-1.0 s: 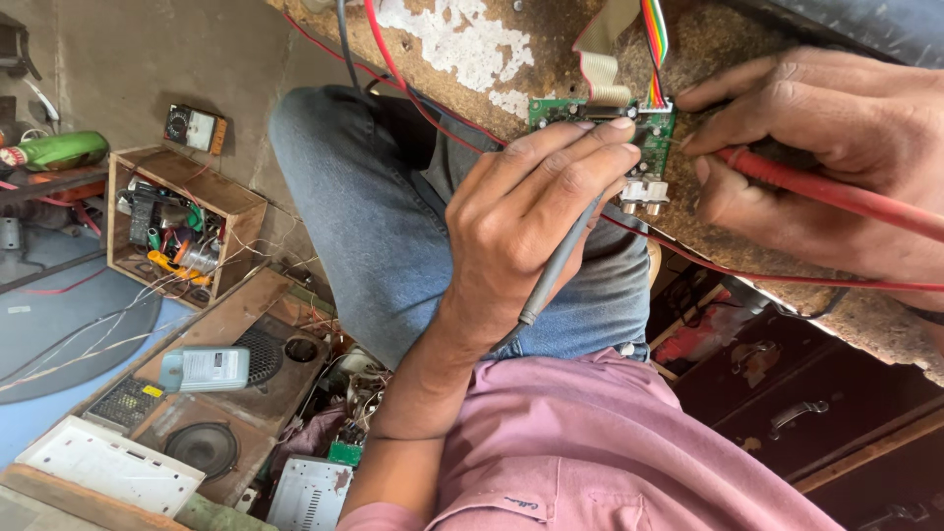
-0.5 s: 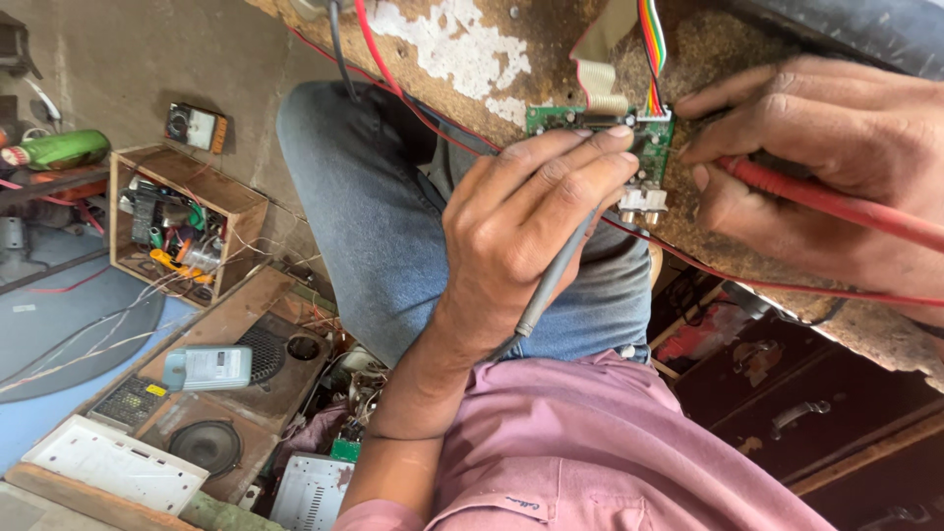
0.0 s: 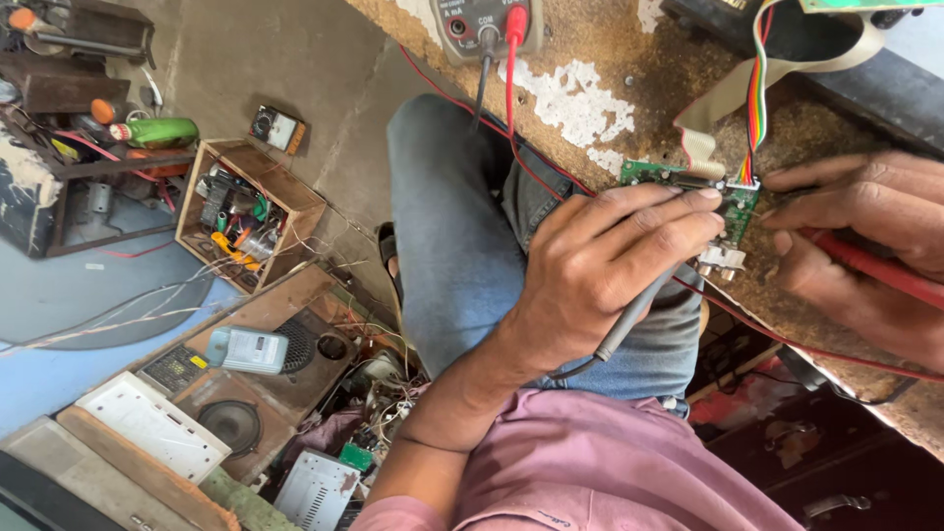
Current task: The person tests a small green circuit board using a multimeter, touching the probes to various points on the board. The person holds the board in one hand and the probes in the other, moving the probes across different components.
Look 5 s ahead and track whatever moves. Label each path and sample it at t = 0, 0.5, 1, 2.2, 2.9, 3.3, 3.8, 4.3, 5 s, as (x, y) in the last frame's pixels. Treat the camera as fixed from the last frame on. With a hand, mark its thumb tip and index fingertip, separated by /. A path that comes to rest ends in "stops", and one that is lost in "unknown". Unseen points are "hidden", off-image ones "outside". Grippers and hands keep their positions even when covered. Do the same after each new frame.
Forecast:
red multimeter probe: (894, 276) (910, 282) (931, 366) (855, 411) (904, 471) (872, 421) outside (935, 365) (938, 325)
dark gray multimeter probe: (642, 302) (645, 298) (612, 355) (624, 288) (577, 287) (507, 306) (558, 404) (572, 349) (585, 337)
left hand: (684, 245)/(715, 216) (698, 240)/(719, 217) (678, 292)/(677, 275) (713, 336)/(702, 332) (638, 331)/(627, 326) (524, 295)/(549, 276) (614, 366)/(616, 301) (616, 330)/(599, 257) (657, 304)/(649, 265)
right hand: (769, 233)/(774, 216) (785, 233)/(782, 219) (778, 309)/(819, 294) (759, 406)/(780, 344) (732, 419)/(790, 379) (739, 370)/(772, 341) (886, 350)/(863, 240) (805, 281)/(849, 229) (783, 271)/(796, 242)

